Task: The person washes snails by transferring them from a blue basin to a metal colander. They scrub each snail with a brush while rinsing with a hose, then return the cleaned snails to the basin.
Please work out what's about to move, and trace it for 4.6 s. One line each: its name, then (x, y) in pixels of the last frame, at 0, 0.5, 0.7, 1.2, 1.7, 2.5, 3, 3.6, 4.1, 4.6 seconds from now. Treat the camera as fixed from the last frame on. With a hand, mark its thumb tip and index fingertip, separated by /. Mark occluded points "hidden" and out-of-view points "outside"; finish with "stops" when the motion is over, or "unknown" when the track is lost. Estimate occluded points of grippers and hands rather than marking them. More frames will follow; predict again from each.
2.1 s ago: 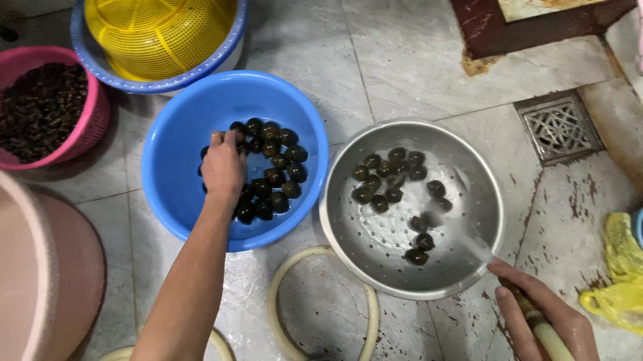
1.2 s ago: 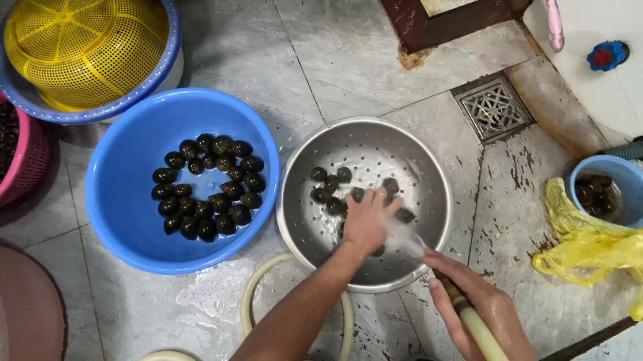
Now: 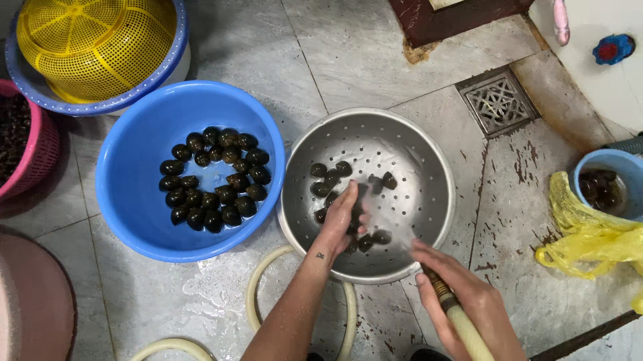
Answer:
cream hose with brass nozzle: (455, 315) (450, 318) (452, 314) (459, 313) (456, 318) (448, 320) (458, 312) (442, 323) (452, 320) (450, 319)
left hand: (354, 184)/(364, 182) (367, 194)/(375, 189) (364, 191)/(377, 188) (352, 182)/(362, 205) (353, 182)/(369, 184) (368, 197)/(367, 195) (367, 192)/(364, 199) (367, 195)/(377, 190) (363, 188)/(371, 198) (345, 185)/(365, 203)
right hand: (417, 278)/(406, 253) (412, 282)/(399, 259) (414, 280)/(402, 254) (419, 277)/(408, 254) (416, 280)/(404, 260) (409, 284)/(396, 257) (420, 276)/(409, 252) (403, 289)/(389, 262) (412, 284)/(400, 261) (412, 282)/(400, 261)

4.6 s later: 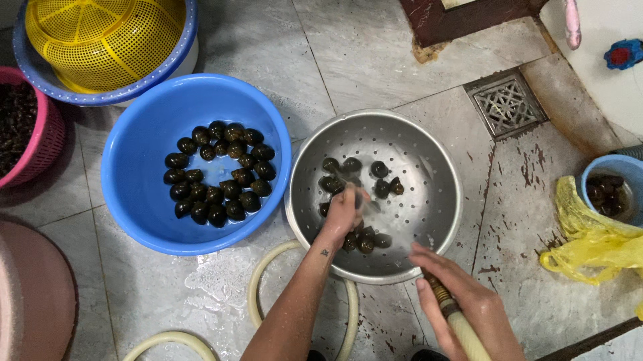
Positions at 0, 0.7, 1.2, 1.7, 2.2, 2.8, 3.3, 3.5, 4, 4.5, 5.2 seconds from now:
left hand: (350, 184)/(370, 202) (376, 202)/(371, 199) (374, 190)/(366, 193) (367, 189)/(372, 193) (370, 191)/(372, 190) (364, 184)/(369, 205) (378, 193)/(373, 196) (361, 184)/(375, 191) (359, 181)/(362, 208) (360, 178)/(364, 211) (361, 182)/(381, 185)

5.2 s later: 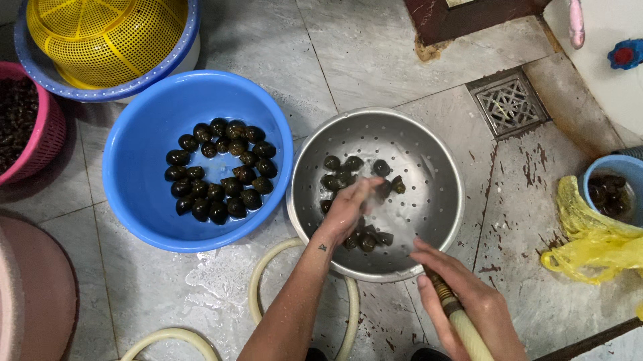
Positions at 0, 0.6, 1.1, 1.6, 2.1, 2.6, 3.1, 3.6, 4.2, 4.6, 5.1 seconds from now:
cream hose with brass nozzle: (458, 318) (448, 319) (478, 294) (477, 290) (480, 291) (484, 292) (489, 299) (467, 310) (466, 318) (453, 330) (444, 331)
dark round snail: (362, 197) (359, 194) (198, 151) (199, 159) stops
dark round snail: hidden hidden hidden hidden hidden hidden hidden (371, 241) (367, 205) (354, 210) (360, 205)
left hand: (362, 180)/(382, 183) (374, 190)/(382, 189) (255, 152)/(249, 136) (219, 168)/(212, 154) (217, 163)/(209, 152) (207, 166)/(196, 152) (214, 155)/(198, 146) (365, 254)/(387, 233) (363, 199)/(377, 195) (365, 202)/(372, 197) (370, 207)/(373, 197)
right hand: (421, 280)/(407, 257) (410, 282)/(396, 260) (439, 264)/(429, 240) (439, 258)/(429, 237) (442, 261)/(432, 237) (446, 261)/(438, 240) (449, 264)/(438, 244) (431, 281)/(421, 257) (426, 281)/(416, 257) (415, 291)/(401, 267) (404, 295)/(389, 267)

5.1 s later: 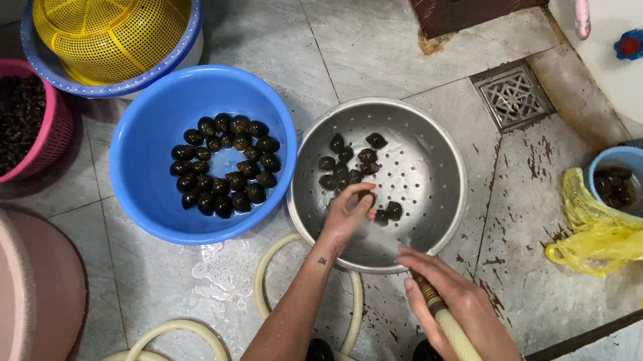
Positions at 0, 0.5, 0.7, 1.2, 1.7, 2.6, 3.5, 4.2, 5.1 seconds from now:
cream hose with brass nozzle: (444, 317) (456, 308) (448, 310) (437, 311) (445, 286) (417, 286) (426, 279) (420, 276) (416, 281)
dark round snail: (362, 198) (357, 206) (357, 202) (358, 195) (354, 193) (353, 187) (353, 182) (349, 177) (347, 178)
left hand: (372, 199)/(375, 189) (374, 198)/(379, 201) (372, 197)/(371, 196) (372, 194)/(377, 190) (368, 189)/(373, 188) (367, 181)/(365, 197) (355, 174)/(372, 187) (362, 177)/(370, 174) (357, 179)/(366, 178)
right hand: (405, 282)/(390, 256) (417, 274)/(407, 249) (413, 277)/(399, 252) (404, 274)/(392, 248) (409, 253)/(398, 225) (391, 261)/(379, 236) (400, 251)/(390, 227) (391, 249)/(380, 221) (389, 256)/(377, 230)

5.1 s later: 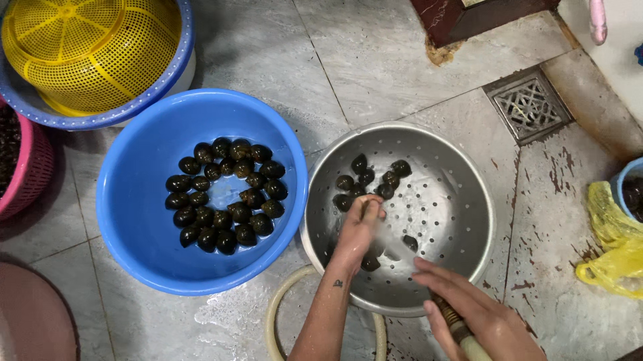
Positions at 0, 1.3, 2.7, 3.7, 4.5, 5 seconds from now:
cream hose with brass nozzle: (466, 339) (472, 338) (506, 312) (529, 326) (495, 336) (483, 341)
dark round snail: (368, 209) (366, 214) (226, 181) (240, 186) stops
dark round snail: hidden hidden hidden (388, 189) (355, 214) (363, 211)
left hand: (374, 205)/(384, 203) (387, 206)/(386, 210) (236, 184)/(229, 175) (402, 208)/(410, 199) (372, 211)/(371, 189) (374, 219)/(381, 197)
right hand: (429, 305)/(412, 275) (432, 300)/(415, 271) (463, 283)/(449, 250) (478, 284)/(459, 256) (446, 295)/(428, 269) (441, 303)/(423, 277)

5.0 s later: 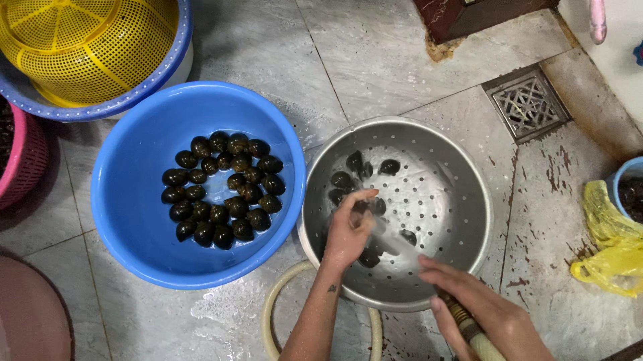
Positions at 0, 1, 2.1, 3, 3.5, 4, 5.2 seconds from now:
left hand: (370, 216)/(377, 194) (368, 205)/(369, 198) (361, 197)/(374, 210) (373, 189)/(380, 208) (364, 196)/(373, 223) (374, 200)/(381, 203) (365, 198)/(384, 207)

